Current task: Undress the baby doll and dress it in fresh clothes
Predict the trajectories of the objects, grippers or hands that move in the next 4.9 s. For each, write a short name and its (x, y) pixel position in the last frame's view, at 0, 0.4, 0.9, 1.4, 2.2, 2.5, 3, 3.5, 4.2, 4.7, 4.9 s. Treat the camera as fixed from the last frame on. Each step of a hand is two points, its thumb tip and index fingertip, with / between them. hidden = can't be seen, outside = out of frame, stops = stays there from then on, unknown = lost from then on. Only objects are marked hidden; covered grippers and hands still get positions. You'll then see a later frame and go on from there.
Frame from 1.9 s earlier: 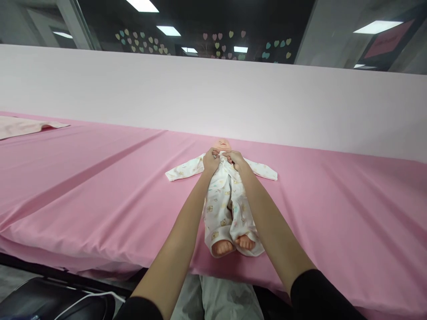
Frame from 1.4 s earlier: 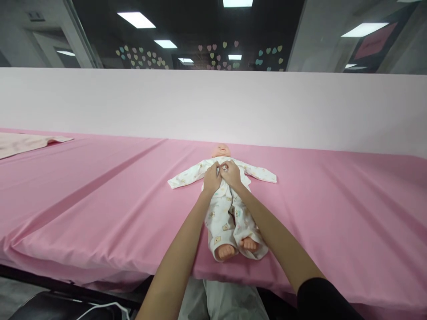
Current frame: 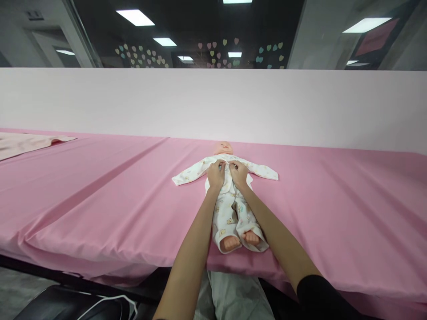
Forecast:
left hand: (224, 163)/(226, 163) (224, 162)/(224, 160) (223, 164)/(222, 160) (223, 163)/(220, 161) (222, 166)/(221, 162) (223, 166)/(223, 164) (224, 166)/(225, 164) (228, 175)/(232, 171) (234, 175)/(235, 175) (232, 174)/(233, 171) (231, 174)/(232, 169)
right hand: (232, 164)/(227, 164) (227, 165)/(225, 165) (226, 166)/(225, 166) (225, 165)/(225, 166) (226, 166)/(224, 167) (228, 164)/(225, 166) (229, 163)/(227, 163) (232, 171)/(228, 166) (239, 174)/(237, 173) stops

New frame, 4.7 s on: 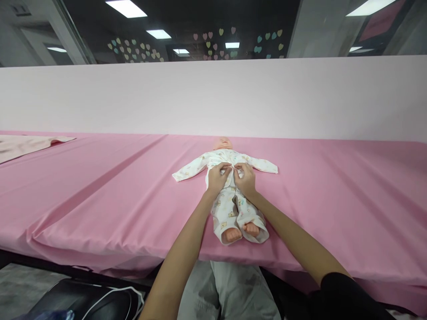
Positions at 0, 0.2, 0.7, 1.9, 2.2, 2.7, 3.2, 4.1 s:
left hand: (231, 169)/(232, 166) (230, 169)/(231, 164) (229, 167)/(228, 161) (228, 171)/(225, 159) (228, 170)/(226, 160) (229, 176)/(230, 165) (220, 177)/(221, 178) (216, 181)/(214, 171)
right hand: (237, 169)/(235, 169) (236, 170)/(234, 168) (233, 170)/(231, 167) (236, 173)/(238, 174) (237, 175)/(237, 176) (233, 177)/(229, 169) (243, 173)/(241, 174) (249, 179)/(248, 172)

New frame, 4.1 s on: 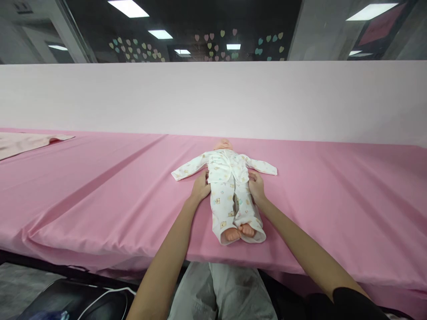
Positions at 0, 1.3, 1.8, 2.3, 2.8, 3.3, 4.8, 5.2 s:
left hand: (215, 182)/(213, 172) (211, 180)/(210, 178) (211, 182)/(209, 180) (205, 178)/(205, 176) (225, 154)/(226, 153) (223, 152)/(223, 153) (224, 162)/(225, 162) (224, 162)/(223, 162)

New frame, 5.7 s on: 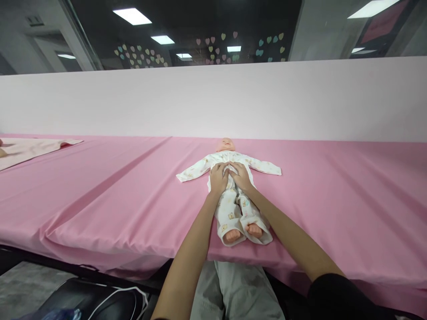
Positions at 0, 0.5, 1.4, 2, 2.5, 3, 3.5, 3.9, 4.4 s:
white patterned baby pants: (238, 210) (238, 210) (238, 210) (238, 210) (239, 203) (242, 207) (248, 214) (250, 217) (249, 237)
left hand: (227, 169)/(229, 164) (232, 173)/(234, 173) (234, 175)/(234, 167) (186, 174)/(178, 168) (228, 174)/(223, 159) (230, 181)/(229, 183) (243, 213)/(234, 200) (255, 240)/(239, 203) (241, 239)/(242, 225)
right hand: (230, 171)/(227, 163) (236, 174)/(236, 175) (237, 178)/(233, 173) (282, 166)/(282, 164) (231, 164)/(230, 161) (238, 183)/(239, 179) (243, 192)/(242, 188) (253, 218)/(248, 195) (255, 242)/(258, 238)

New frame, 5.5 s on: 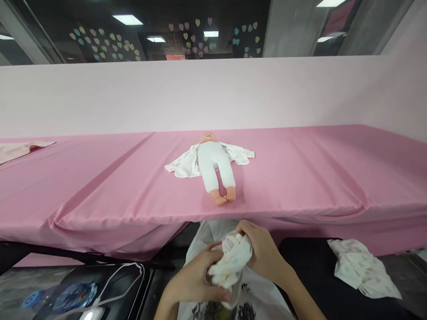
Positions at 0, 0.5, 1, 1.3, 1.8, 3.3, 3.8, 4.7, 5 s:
white patterned baby pants: (232, 260) (224, 290) (232, 299) (228, 249) (252, 233) hidden (355, 271) hidden hidden
left hand: (230, 301)/(230, 274) (209, 251)/(206, 268) outside (185, 206)/(177, 213) (262, 313)/(234, 237) outside/(266, 294) unknown
right hand: (239, 249)/(240, 243) (242, 264)/(253, 273) (264, 311)/(281, 312) (256, 205)/(266, 209) (251, 242)/(264, 240) unknown

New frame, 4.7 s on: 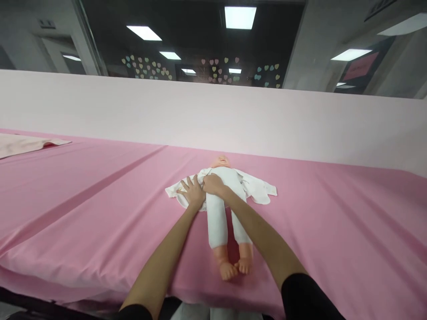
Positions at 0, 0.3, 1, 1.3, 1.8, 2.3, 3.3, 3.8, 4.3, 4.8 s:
left hand: (203, 183)/(197, 176) (195, 181)/(194, 177) (189, 189)/(191, 187) (192, 188)/(189, 182) (194, 186)/(191, 179) (186, 190)/(177, 179) (183, 186)/(169, 177) (183, 185)/(170, 176) (196, 185)/(193, 182) unknown
right hand: (206, 184)/(206, 185) (198, 184)/(198, 183) (201, 183)/(200, 180) (199, 185)/(198, 181) (199, 181)/(198, 181) (201, 179)/(199, 179) (208, 176)/(204, 170) (209, 177)/(203, 174) (201, 181)/(199, 175) (230, 183)/(229, 174)

